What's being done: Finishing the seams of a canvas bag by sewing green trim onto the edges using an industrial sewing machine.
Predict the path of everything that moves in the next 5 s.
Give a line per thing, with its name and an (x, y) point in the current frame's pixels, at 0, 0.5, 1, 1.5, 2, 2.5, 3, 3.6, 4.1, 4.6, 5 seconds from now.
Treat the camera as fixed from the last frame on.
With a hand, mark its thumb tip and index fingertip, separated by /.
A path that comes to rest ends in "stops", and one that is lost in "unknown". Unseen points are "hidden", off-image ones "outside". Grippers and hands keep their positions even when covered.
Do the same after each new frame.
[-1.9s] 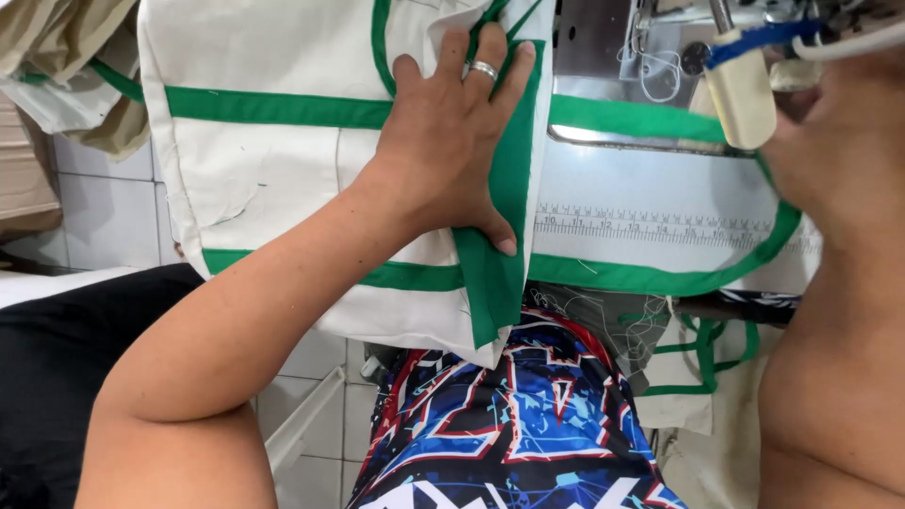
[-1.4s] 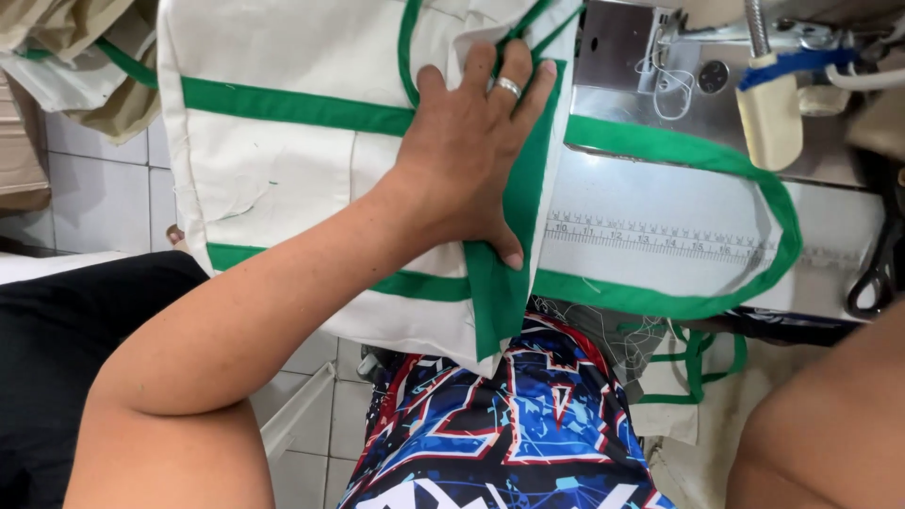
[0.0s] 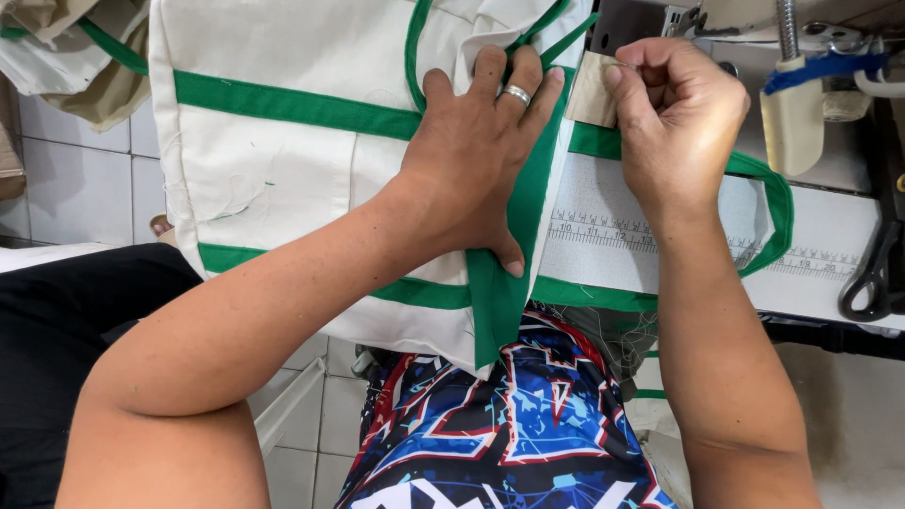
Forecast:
green fabric zipper panel: (515, 233) (515, 235) (515, 236) (516, 238) (517, 240) (511, 251) (511, 242) stops
left hand: (522, 265)/(558, 68) (520, 265)/(557, 70) (521, 267)/(559, 71) (522, 268)/(560, 72) (522, 269)/(560, 71) (566, 253)/(560, 67) (547, 94)/(561, 87) (564, 111)/(559, 78) (565, 103)/(553, 81) stops
right hand: (617, 63)/(615, 65) (614, 65)/(613, 63) (613, 67)/(612, 65) (612, 76)/(615, 77) (611, 73)/(605, 75) (615, 74)/(608, 78) (618, 75)/(610, 77) (618, 75)/(610, 74) (611, 74)/(613, 70) (614, 75)/(609, 77) (612, 66)/(601, 42)

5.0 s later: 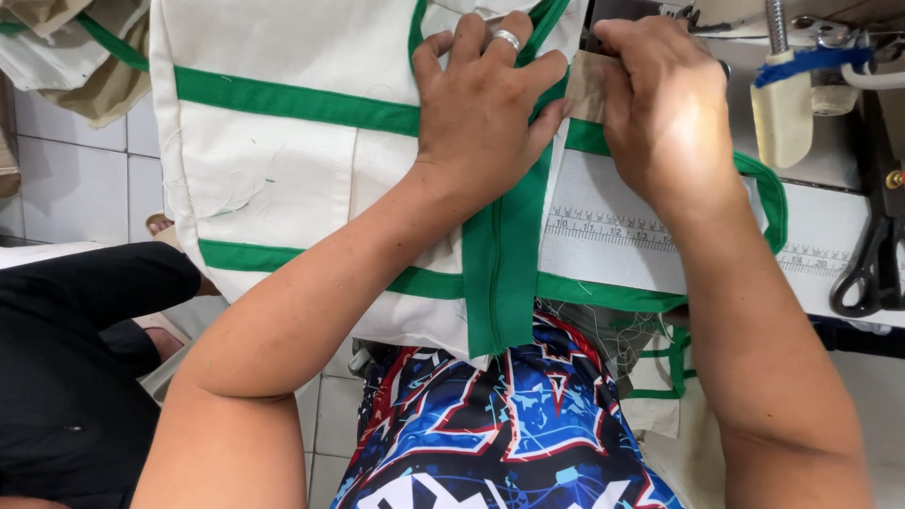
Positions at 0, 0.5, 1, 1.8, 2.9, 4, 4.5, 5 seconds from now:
white canvas bag with green handles: (356, 170) (352, 171) (338, 181) (356, 153) stops
small tan cardboard template: (585, 86) (569, 93) (570, 93) (614, 214) (667, 230) (661, 222) (677, 186) (671, 191)
black tailor scissors: (881, 226) (881, 226) (881, 226) (881, 226) (687, 329) (683, 301) (646, 300) (638, 291)
green fabric zipper panel: (505, 233) (496, 238) (480, 227) (527, 301) stops
left hand: (559, 98)/(551, 74) (553, 93)/(549, 67) (560, 97)/(553, 61) (598, 195)/(601, 214) (670, 202)/(662, 224) (673, 192)/(660, 207) (655, 195)/(638, 180) (652, 201)/(641, 187)
right hand: (610, 58)/(599, 35) (580, 50)/(587, 57) (602, 65)/(602, 71) (833, 228)/(838, 201) (677, 426)/(662, 383) (653, 383)/(684, 380) (626, 399)/(601, 358) (601, 374)/(602, 360)

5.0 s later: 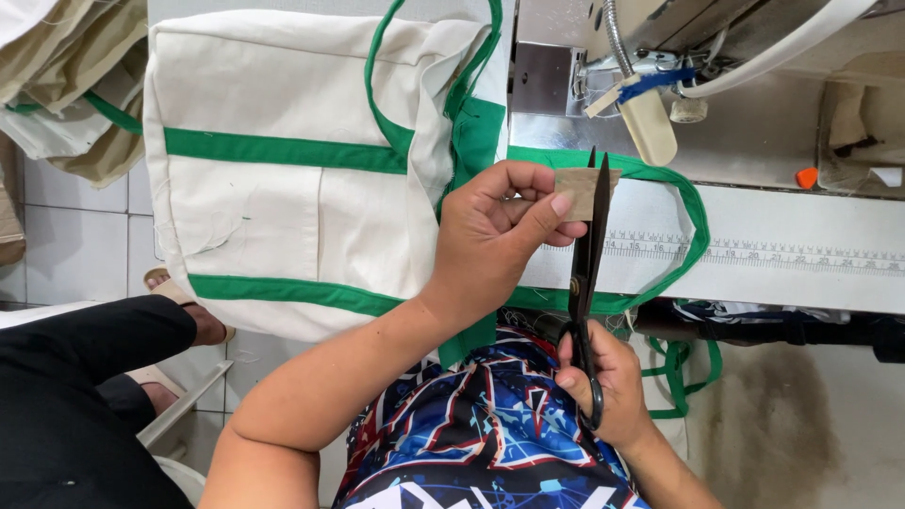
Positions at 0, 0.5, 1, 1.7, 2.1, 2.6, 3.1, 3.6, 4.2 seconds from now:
small tan cardboard template: (580, 194) (494, 132) (570, 196) (515, 111) (495, 124) (479, 129) stops
black tailor scissors: (583, 290) (735, 257) (757, 198) stops
green fabric zipper panel: (475, 148) (475, 148) (475, 148) (463, 249) (471, 247) (463, 247) (459, 248) (457, 253) (460, 257)
left hand: (564, 203)/(557, 193) (483, 140)/(477, 91) (554, 198)/(573, 178) (427, 171)/(422, 169) (475, 174)/(461, 126) (477, 180)/(462, 115) (475, 177)/(466, 128) (473, 176)/(456, 140) (471, 177)/(461, 138)
right hand: (557, 369)/(564, 360) (703, 326)/(721, 324) (593, 220)/(597, 189) (541, 93)/(539, 113) (515, 105)/(518, 121) (495, 111)/(501, 123) (493, 110)/(500, 121) (514, 101)/(470, 85) (508, 81)/(499, 74)

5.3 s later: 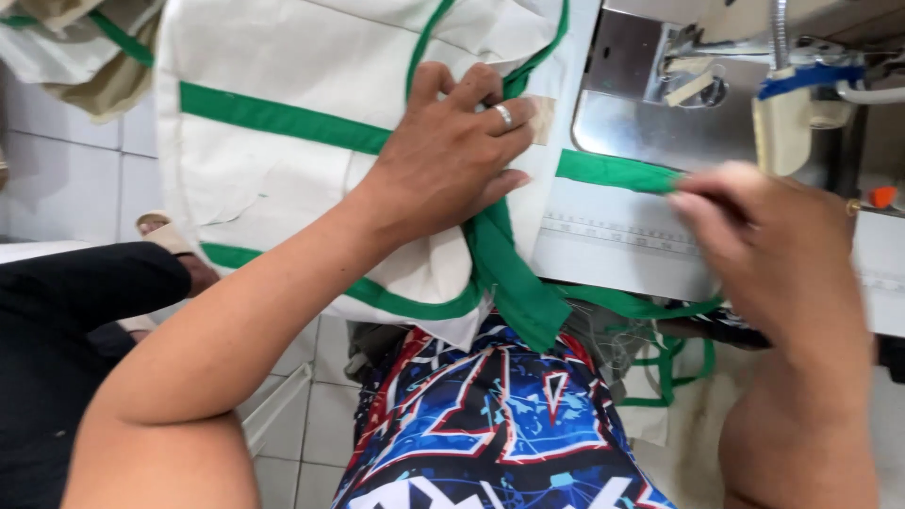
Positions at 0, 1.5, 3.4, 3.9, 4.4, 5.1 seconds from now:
white canvas bag with green handles: (353, 170) (347, 172) (365, 157) (365, 162) (365, 159) (382, 166)
small tan cardboard template: (539, 120) (534, 124) hidden (894, 233) stops
green fabric zipper panel: (502, 254) (497, 263) (520, 252) (520, 259) (520, 253) (526, 258)
thin tan cardboard strip: (689, 89) (689, 89) (689, 89) (664, 115) (717, 124) (800, 138)
orange tailor chalk: (881, 197) (525, 90) hidden hidden hidden hidden
left hand: (522, 174)/(519, 128) (521, 178)/(518, 131) (531, 173)/(533, 121) (531, 169)/(533, 118) (534, 168)/(534, 117) (548, 174)/(572, 92)
right hand: (678, 200)/(676, 189) (536, 86)/(526, 90) unknown

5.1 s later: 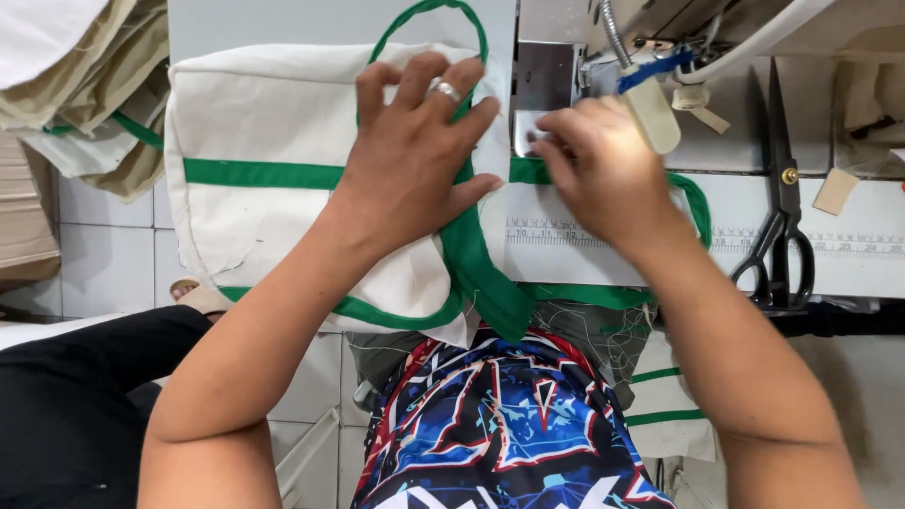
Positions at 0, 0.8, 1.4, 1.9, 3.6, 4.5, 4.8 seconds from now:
white canvas bag with green handles: (339, 192) (340, 191) (333, 192) (347, 193) (276, 372) (252, 339) (178, 480)
green fabric zipper panel: (474, 254) (449, 212) (735, 208) (818, 179) stops
left hand: (490, 181)/(486, 108) (449, 180)/(453, 107) (440, 158)/(439, 102) (416, 29)/(434, 5) (28, 125)/(69, 122) (77, 361)/(131, 287) outside
right hand: (542, 135)/(545, 127) (444, 238)/(467, 209) (728, 249)/(745, 220) (508, 207)/(500, 199) (458, 384)/(464, 376) (426, 304)/(430, 345) (282, 494)/(246, 456)

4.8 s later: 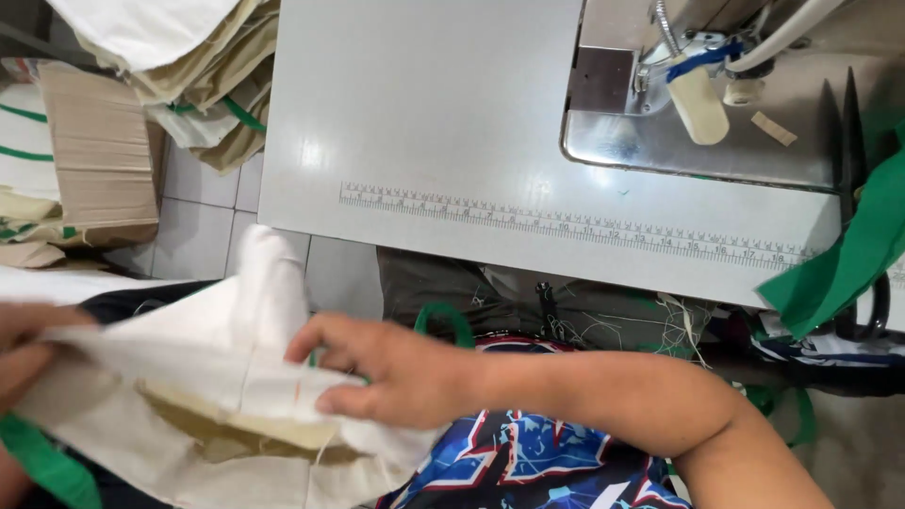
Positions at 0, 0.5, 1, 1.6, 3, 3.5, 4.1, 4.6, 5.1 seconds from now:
white canvas bag with green handles: (233, 396) (533, 294) (526, 282) (557, 275) (632, 259) (638, 261) (628, 259) (637, 264) (626, 257)
left hand: (59, 352)/(97, 344) (506, 137)/(509, 152) (560, 213)/(575, 193) (551, 199)/(573, 163) (532, 175)/(534, 177) (536, 182)/(553, 186) (603, 221)/(622, 206) (630, 221)/(632, 180) (548, 209)/(529, 187)
right hand: (320, 405)/(295, 368) (653, 243)/(637, 236) (630, 244)/(674, 187) (779, 292)/(702, 262) (692, 198)/(678, 201) (668, 220)/(653, 189) (887, 148)/(854, 121) unknown

